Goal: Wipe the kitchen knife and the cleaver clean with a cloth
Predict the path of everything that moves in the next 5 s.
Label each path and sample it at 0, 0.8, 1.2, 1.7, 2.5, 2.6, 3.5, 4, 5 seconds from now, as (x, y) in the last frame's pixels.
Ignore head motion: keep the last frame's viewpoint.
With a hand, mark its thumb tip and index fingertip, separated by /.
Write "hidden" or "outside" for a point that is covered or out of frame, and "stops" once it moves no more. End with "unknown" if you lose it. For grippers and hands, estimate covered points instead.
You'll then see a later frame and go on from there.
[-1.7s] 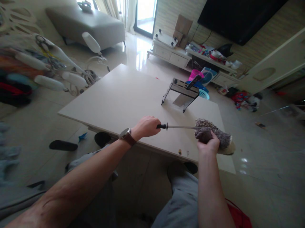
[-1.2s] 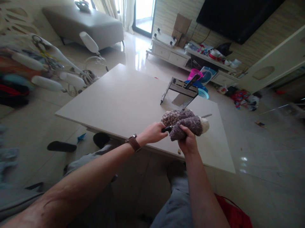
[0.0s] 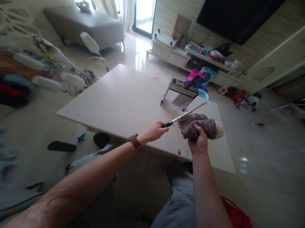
honing steel rod with black handle: (177, 118) (174, 129) (174, 129) (172, 128) (174, 130) (177, 129) (174, 129) (174, 120) (172, 128)
brown and cream fluffy cloth: (200, 126) (187, 123) (188, 123) (187, 124) (191, 124) (198, 124) (208, 126) (208, 129) (188, 127)
left hand: (168, 130)/(162, 133) (172, 138)/(174, 138) (172, 136)/(172, 138) (169, 132)/(166, 133) (168, 134)/(165, 137) (169, 136)/(164, 138) (165, 136)/(157, 135) (162, 127)/(158, 131) (167, 130)/(164, 131)
right hand: (194, 124)/(196, 122) (178, 126)/(182, 124) (177, 127)/(183, 123) (180, 124)/(185, 122) (183, 124)/(187, 123) (190, 124)/(194, 123) (200, 124)/(203, 122) (204, 124)/(205, 121) (184, 125)/(187, 123)

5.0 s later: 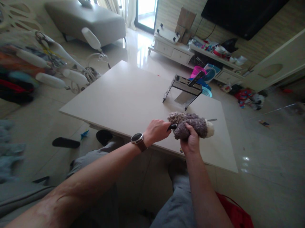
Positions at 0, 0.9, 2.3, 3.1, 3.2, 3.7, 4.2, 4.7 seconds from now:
honing steel rod with black handle: (174, 127) (180, 124) (178, 129) (180, 128) (179, 129) (179, 127) (180, 128) (180, 124)
brown and cream fluffy cloth: (190, 125) (217, 132) hidden (210, 125) (214, 128) (206, 126) (217, 131) (213, 128)
left hand: (169, 129)/(166, 129) (166, 129)/(164, 132) (175, 136)/(167, 137) (172, 138)/(163, 137) (170, 137)/(161, 136) (167, 132)/(163, 135) (166, 130)/(164, 133) (168, 129)/(165, 132)
right hand: (187, 123)/(189, 122) (213, 126)/(214, 125) unknown

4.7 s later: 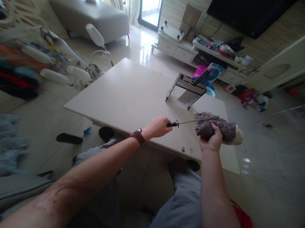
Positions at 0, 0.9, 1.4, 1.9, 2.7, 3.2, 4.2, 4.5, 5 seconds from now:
honing steel rod with black handle: (183, 123) (180, 126) (178, 121) (180, 127) (183, 130) (158, 114) (148, 116) (148, 115) (142, 120)
brown and cream fluffy cloth: (217, 129) (199, 123) (234, 136) (192, 121) (239, 137) (219, 127) (213, 126) (211, 126) (197, 122)
left hand: (171, 127)/(168, 131) (172, 130)/(170, 132) (166, 126)/(162, 129) (177, 135)/(170, 134) (173, 137)/(165, 136) (153, 121)/(151, 127) (144, 127)/(143, 128) (144, 127)/(143, 123) (168, 126)/(172, 127)
right hand: (210, 124)/(213, 121) (190, 122)/(197, 121) (223, 128)/(230, 127) (186, 123)/(190, 121) (223, 129)/(237, 130) (208, 124)/(219, 122) (203, 124)/(209, 123) (202, 125)/(208, 122) (206, 123)/(201, 120)

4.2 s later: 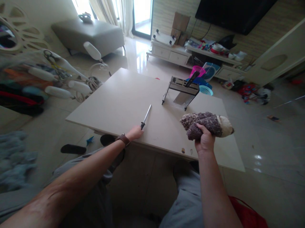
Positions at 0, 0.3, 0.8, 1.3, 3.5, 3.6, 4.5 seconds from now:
honing steel rod with black handle: (145, 120) (145, 120) (139, 125) stops
brown and cream fluffy cloth: (206, 125) (205, 125) (190, 122) (178, 120) (128, 97) (128, 98) (136, 100)
steel cleaver with black handle: (183, 94) (183, 94) (183, 94) (183, 94) (202, 68) (207, 60) (185, 115)
left hand: (142, 132)/(142, 132) (142, 132)/(141, 128) (162, 129)/(167, 129) (164, 119)/(165, 113) (120, 98)/(123, 88) (121, 98)/(124, 88) (127, 100)/(132, 90)
right hand: (196, 124)/(203, 121) (195, 124)/(202, 121) (198, 122)/(193, 119) (189, 120)/(184, 115) (213, 29)/(214, 30) (223, 16)/(233, 10) (185, 101)/(189, 99)

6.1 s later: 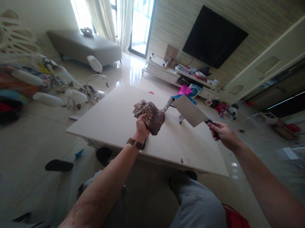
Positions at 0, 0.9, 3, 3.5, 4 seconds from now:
brown and cream fluffy cloth: (150, 116) (160, 118) hidden (162, 126) (150, 118)
steel cleaver with black handle: (193, 113) (174, 118) (173, 121) (170, 114) (166, 128)
left hand: (147, 113)/(151, 108) (150, 111)/(164, 113) unknown
right hand: (206, 124)/(209, 129) (178, 132)/(175, 136) (178, 136)/(176, 141) (176, 136)/(175, 141) (173, 141)/(174, 145)

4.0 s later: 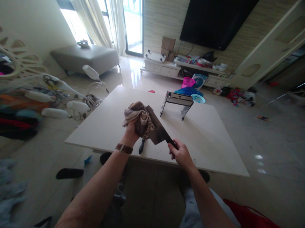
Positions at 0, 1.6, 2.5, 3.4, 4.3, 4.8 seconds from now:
brown and cream fluffy cloth: (139, 120) (141, 122) (143, 121) (144, 121) (140, 120) (146, 122)
steel cleaver with black handle: (158, 129) (160, 127) (162, 125) (170, 119) (160, 128) (167, 120)
left hand: (140, 113)/(143, 110) (143, 116)/(145, 112) (145, 116)/(146, 115) (144, 114)/(146, 113) (141, 113)/(143, 111) (147, 117)/(149, 116)
right hand: (167, 143)/(169, 148) (168, 141)/(171, 148) (170, 139)/(173, 147) (178, 137)/(178, 144) (169, 141)/(172, 148) (176, 137)/(177, 144)

